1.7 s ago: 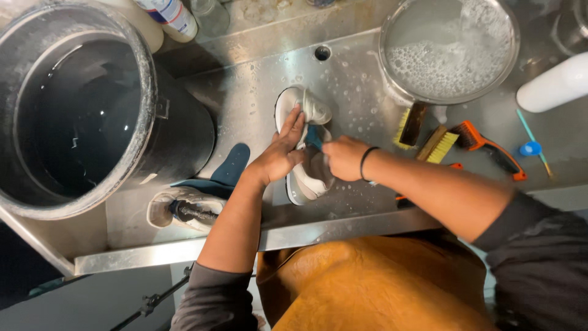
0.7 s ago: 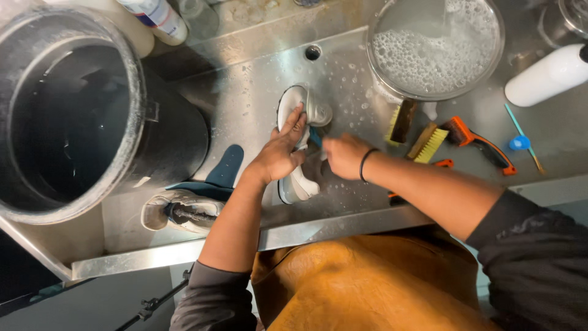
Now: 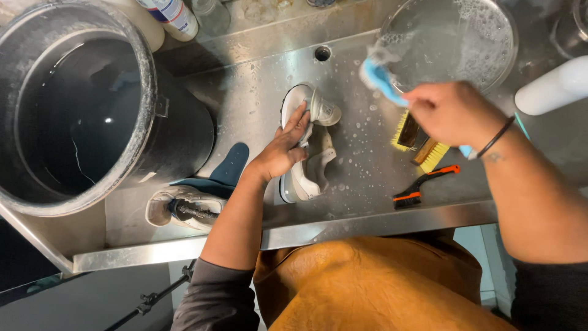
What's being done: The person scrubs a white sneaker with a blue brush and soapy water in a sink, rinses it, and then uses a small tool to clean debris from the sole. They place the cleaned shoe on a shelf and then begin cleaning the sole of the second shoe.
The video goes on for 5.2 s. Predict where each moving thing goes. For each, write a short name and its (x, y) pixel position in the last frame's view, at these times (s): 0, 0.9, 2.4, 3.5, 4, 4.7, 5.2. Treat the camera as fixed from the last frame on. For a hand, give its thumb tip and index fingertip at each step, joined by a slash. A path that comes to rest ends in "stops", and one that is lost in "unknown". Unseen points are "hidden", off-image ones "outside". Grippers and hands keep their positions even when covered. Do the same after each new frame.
blue long-handled scrub brush: (409, 103) (352, 150) (412, 100) (332, 182) (359, 137) (332, 136) (329, 161)
left hand: (304, 160)/(311, 116) (318, 166)/(324, 124) (300, 162)/(309, 119) (313, 166)/(322, 121) (302, 162)/(310, 117) (307, 162)/(314, 117) (302, 160)/(310, 116)
right hand: (417, 110)/(403, 105) (365, 157)/(369, 163) (421, 108)/(411, 105) (346, 189)/(338, 193) (374, 148)/(364, 151) (346, 146)/(333, 139) (329, 170)/(330, 175)

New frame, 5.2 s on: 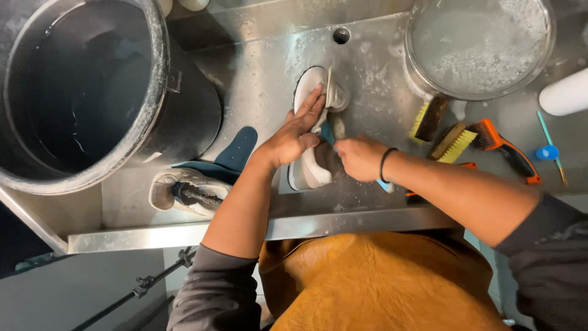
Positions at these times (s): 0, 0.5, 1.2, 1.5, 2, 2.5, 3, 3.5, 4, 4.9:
white sneaker with black sole: (314, 129) (321, 131) (323, 130) (321, 130) (306, 123) (321, 113) (344, 93) stops
blue long-handled scrub brush: (342, 150) (353, 141) (362, 133) (362, 159) (408, 158) (424, 156) stops
left hand: (317, 148)/(328, 101) (323, 152)/(335, 105) (329, 149)/(340, 104) (326, 150)/(340, 107) (298, 137)/(300, 90) (320, 118)/(305, 86) (345, 101)/(330, 66) (342, 104)/(324, 76) (346, 117)/(320, 88) (383, 144)/(374, 132)
right hand: (343, 159)/(342, 165) (354, 147)/(355, 154) (354, 137)/(355, 143) (350, 159)/(351, 169) (403, 159)/(401, 168) (469, 40)/(456, 37) (423, 34)/(413, 35) (420, 35)/(411, 35) (415, 47)/(401, 59) (448, 30)/(439, 43)

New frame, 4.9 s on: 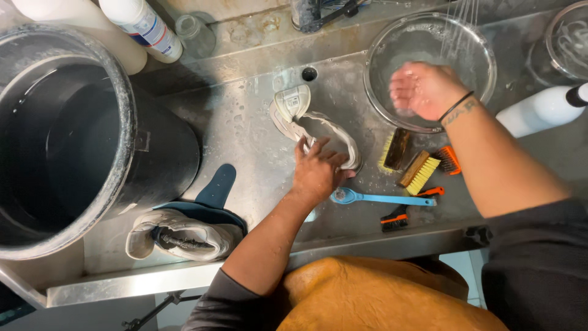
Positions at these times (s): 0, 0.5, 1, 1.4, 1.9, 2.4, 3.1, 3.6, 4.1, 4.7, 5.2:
white sneaker with black sole: (315, 131) (316, 132) (314, 133) (315, 126) (287, 118) (293, 115) (336, 114) (347, 144) (318, 123) (316, 134) (303, 124)
left hand: (354, 178)/(345, 166) (316, 155)/(314, 147) (298, 148)/(301, 148) (288, 140)/(289, 157) (286, 135)/(305, 140) (292, 131)/(313, 136) (301, 133)/(322, 133) (301, 134)/(329, 144) (296, 124)/(309, 134) (279, 125)/(295, 135) (312, 153)/(304, 151)
right hand: (403, 72)/(396, 83) (421, 63)/(406, 77) (322, 181)/(327, 155) (345, 131)/(352, 139) (326, 125)/(305, 132) (313, 120)/(312, 124) (344, 121)/(336, 116) (344, 131)/(336, 94) (338, 124)/(332, 91) (344, 123)/(338, 95) (446, 53)/(419, 61)

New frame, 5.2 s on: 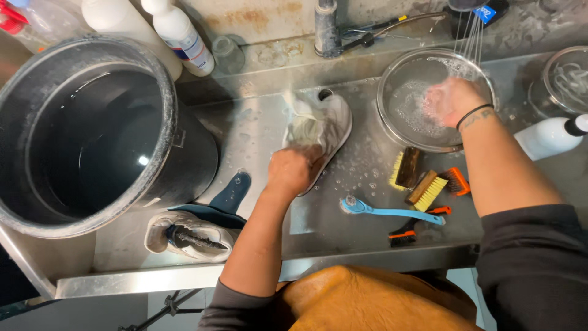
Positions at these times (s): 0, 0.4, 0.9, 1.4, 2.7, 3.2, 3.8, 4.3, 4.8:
white sneaker with black sole: (317, 136) (335, 135) (329, 135) (332, 137) (328, 136) (326, 141) (320, 146) (307, 153) (313, 159)
left hand: (325, 163)/(316, 161) (322, 166)/(319, 163) (317, 154)/(308, 144) (314, 146)/(306, 139) (309, 160)/(296, 120) (310, 162)/(300, 118) (288, 155)/(300, 150) (362, 181)/(341, 132) (326, 148)/(324, 139)
right hand: (449, 82)/(424, 88) (407, 73)/(405, 68) (395, 78)/(390, 77) (372, 85)/(359, 93) (380, 78)/(371, 77) (347, 110)/(340, 109) (367, 129)/(366, 104) (355, 151)/(352, 131) (344, 161)/(343, 132)

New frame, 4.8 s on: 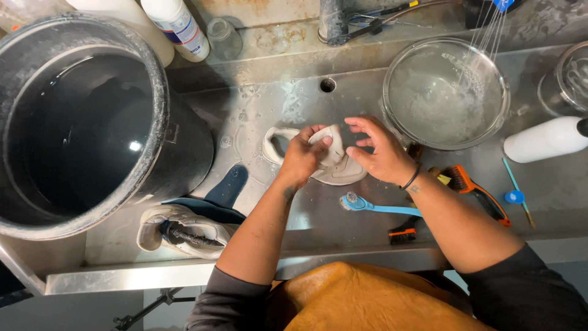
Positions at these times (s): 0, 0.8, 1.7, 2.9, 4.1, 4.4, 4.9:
white sneaker with black sole: (316, 154) (320, 158) (322, 156) (325, 160) (330, 161) stops
thin teal paintbrush: (518, 191) (518, 191) (518, 191) (518, 191) outside (572, 184) outside
left hand: (331, 144)/(329, 133) (334, 149)/(339, 142) (334, 148)/(336, 146) (309, 151)/(309, 142) (349, 174)/(344, 170) (347, 174)/(348, 166) (363, 173)/(361, 168)
right hand: (349, 157)/(349, 127) (342, 153)/(350, 143) (348, 148)/(352, 156) (393, 174)/(391, 173) (576, 186)/(584, 183) (558, 192)/(549, 188) outside

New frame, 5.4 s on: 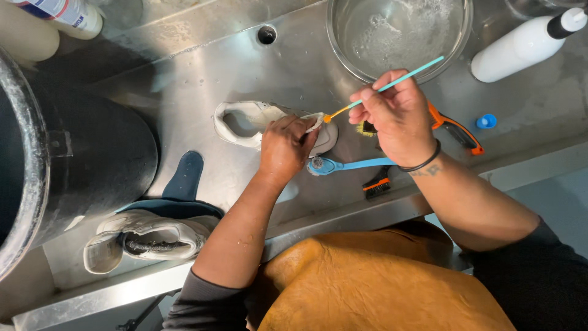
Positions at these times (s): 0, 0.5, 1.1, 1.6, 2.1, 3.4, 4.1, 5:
thin teal paintbrush: (384, 87) (369, 100) (361, 126) (553, 63) (531, 96) (510, 102) (374, 97) (369, 117)
left hand: (318, 135)/(316, 128) (317, 132)/(315, 131) (316, 136)/(316, 129) (309, 132)/(316, 111) (315, 133)/(319, 127) (330, 135)/(318, 142) (324, 131)/(319, 134) (320, 131)/(316, 135)
right hand: (365, 99)/(377, 93) (351, 109)/(362, 105) (340, 129)/(348, 132) (532, 81)/(534, 70) (514, 113)/(511, 108) (496, 115)/(498, 111) (356, 108)/(363, 104) (347, 122)/(351, 124)

